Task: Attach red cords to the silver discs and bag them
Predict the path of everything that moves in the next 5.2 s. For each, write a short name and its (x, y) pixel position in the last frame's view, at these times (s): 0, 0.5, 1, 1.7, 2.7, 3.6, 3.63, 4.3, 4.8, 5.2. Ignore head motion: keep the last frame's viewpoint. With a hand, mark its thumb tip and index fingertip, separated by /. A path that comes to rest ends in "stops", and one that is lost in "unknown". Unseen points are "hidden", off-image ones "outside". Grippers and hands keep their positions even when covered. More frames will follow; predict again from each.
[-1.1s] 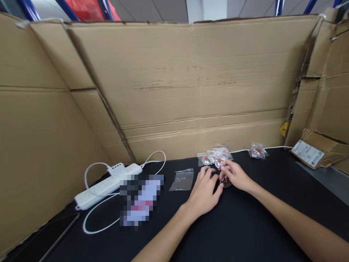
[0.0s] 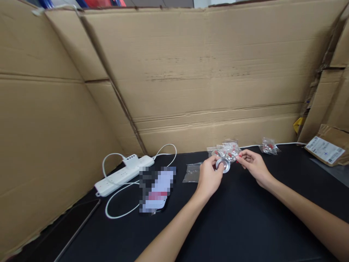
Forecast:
silver metal disc: (222, 165) (223, 164) (227, 164) (227, 166) (228, 168) (227, 170) (227, 170) (230, 169) (229, 168) (229, 166)
small red cord: (238, 156) (230, 165) (231, 165) (232, 168) (232, 169) (234, 171) (234, 171) (236, 171) (234, 167) (234, 167)
left hand: (224, 164)/(226, 165) (224, 163)/(226, 163) (231, 166)/(233, 166) (232, 165)/(234, 166) (231, 171)/(230, 168) (229, 173)/(231, 167) (229, 172)/(232, 167) (235, 169)/(237, 166) (233, 168)/(236, 164) (230, 166)/(231, 160)
right hand: (236, 157)/(240, 159) (230, 168)/(228, 166) (231, 166)/(227, 166) (232, 167)/(228, 169) (233, 169)/(230, 171) (233, 172)/(230, 173) (233, 172)/(230, 173) (235, 171)/(234, 173) (231, 169)/(231, 171) (228, 168)/(230, 168)

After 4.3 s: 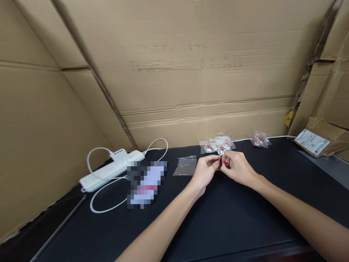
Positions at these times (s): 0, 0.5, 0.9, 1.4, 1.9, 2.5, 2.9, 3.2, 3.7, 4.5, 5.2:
silver metal disc: (220, 162) (219, 161) (219, 159) (221, 156) (221, 157) (218, 159) (219, 158) (219, 158) (218, 158) (217, 161) (224, 156)
small red cord: (226, 164) (225, 160) (224, 160) (227, 156) (227, 155) (224, 158) (223, 158) (223, 157) (221, 158) (216, 161) (224, 155)
left hand: (224, 162)/(227, 159) (222, 161)/(226, 158) (220, 159)/(221, 154) (223, 160)/(223, 151) (223, 160)/(224, 151) (221, 159)/(219, 156) (221, 160)/(220, 155) (221, 161)/(219, 155) (219, 160)/(218, 156) (217, 161)/(214, 160) (211, 163)/(213, 162)
right hand: (225, 164)/(224, 166) (221, 163)/(221, 164) (218, 161)/(220, 161) (223, 158)/(221, 159) (225, 157)/(223, 160) (222, 160)/(219, 162) (220, 160)/(219, 160) (220, 161)/(220, 159) (218, 162)/(218, 159) (219, 162)/(216, 158) (225, 151)/(223, 154)

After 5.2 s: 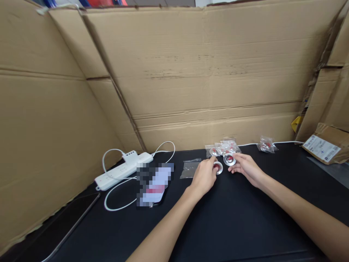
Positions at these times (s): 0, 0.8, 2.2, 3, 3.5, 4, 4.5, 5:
silver metal disc: (230, 159) (222, 158) (222, 159) (224, 158) (225, 160) stops
silver metal disc: (218, 168) (220, 161) (221, 161) (223, 159) (224, 162) stops
small red cord: (230, 159) (227, 151) (224, 156) (226, 156) (226, 159) (226, 162) (226, 165) (226, 165)
left hand: (217, 167)/(219, 165) (219, 157)/(223, 156) (220, 156)/(222, 155) (221, 155)/(220, 156) (225, 159)/(223, 159) stops
right hand: (231, 155)/(229, 158) (227, 161)/(220, 153) (226, 162)/(221, 155) (226, 163)/(223, 155) (225, 165)/(224, 160) (227, 166)/(226, 162) (229, 165)/(229, 164) (229, 166)/(229, 164)

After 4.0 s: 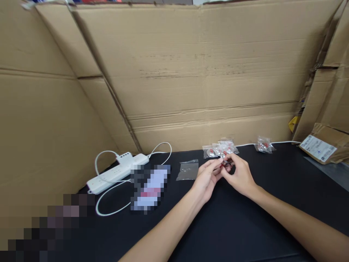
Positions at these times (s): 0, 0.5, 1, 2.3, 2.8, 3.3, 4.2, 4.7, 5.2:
silver metal disc: (225, 162) (225, 161) (224, 163) (224, 162) (224, 159) (224, 160) (217, 166) (223, 159) (222, 163)
silver metal disc: (224, 163) (225, 163) (223, 164) (223, 162) (223, 160) (223, 161) (216, 167) (222, 159) (221, 164)
clear plastic zip bag: (188, 170) (188, 170) (188, 170) (188, 170) (188, 170) (188, 170) (209, 179) (212, 172) (210, 172)
left hand: (223, 159)/(224, 161) (222, 158)/(222, 160) (221, 159)/(221, 161) (223, 159)/(223, 164) (227, 161)/(225, 164) (222, 158)/(223, 163) (208, 171)/(211, 166) (214, 166)/(217, 162) (218, 162)/(217, 162)
right hand: (225, 168)/(223, 163) (227, 167)/(226, 165) (227, 167)/(226, 165) (226, 167)/(225, 167) (225, 169)/(226, 170) (225, 166)/(226, 168) (222, 169)/(222, 170) (227, 163)/(228, 165) (226, 167)/(229, 168)

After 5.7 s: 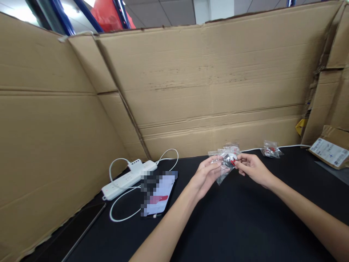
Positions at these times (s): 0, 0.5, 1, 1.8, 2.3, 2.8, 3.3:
silver metal disc: (230, 161) (229, 169) (224, 172) (234, 173) (232, 179) stops
silver metal disc: (229, 162) (229, 169) (224, 173) (234, 174) (232, 180) stops
small red cord: (233, 163) (233, 170) (235, 171) (237, 173) (233, 179) stops
clear plastic zip bag: (223, 170) (228, 172) (226, 172) (233, 171) (232, 177) stops
left hand: (223, 163)/(225, 157) (229, 166)/(234, 162) (235, 172)/(239, 164) (228, 164)/(230, 160) (231, 169)/(232, 170) (225, 168)/(226, 164) (228, 168)/(226, 170)
right hand: (233, 162)/(236, 166) (231, 169)/(234, 173) (230, 174)/(228, 176) (236, 159)/(239, 160) (233, 160)/(235, 161) (233, 165)/(230, 162) (232, 166)/(230, 162)

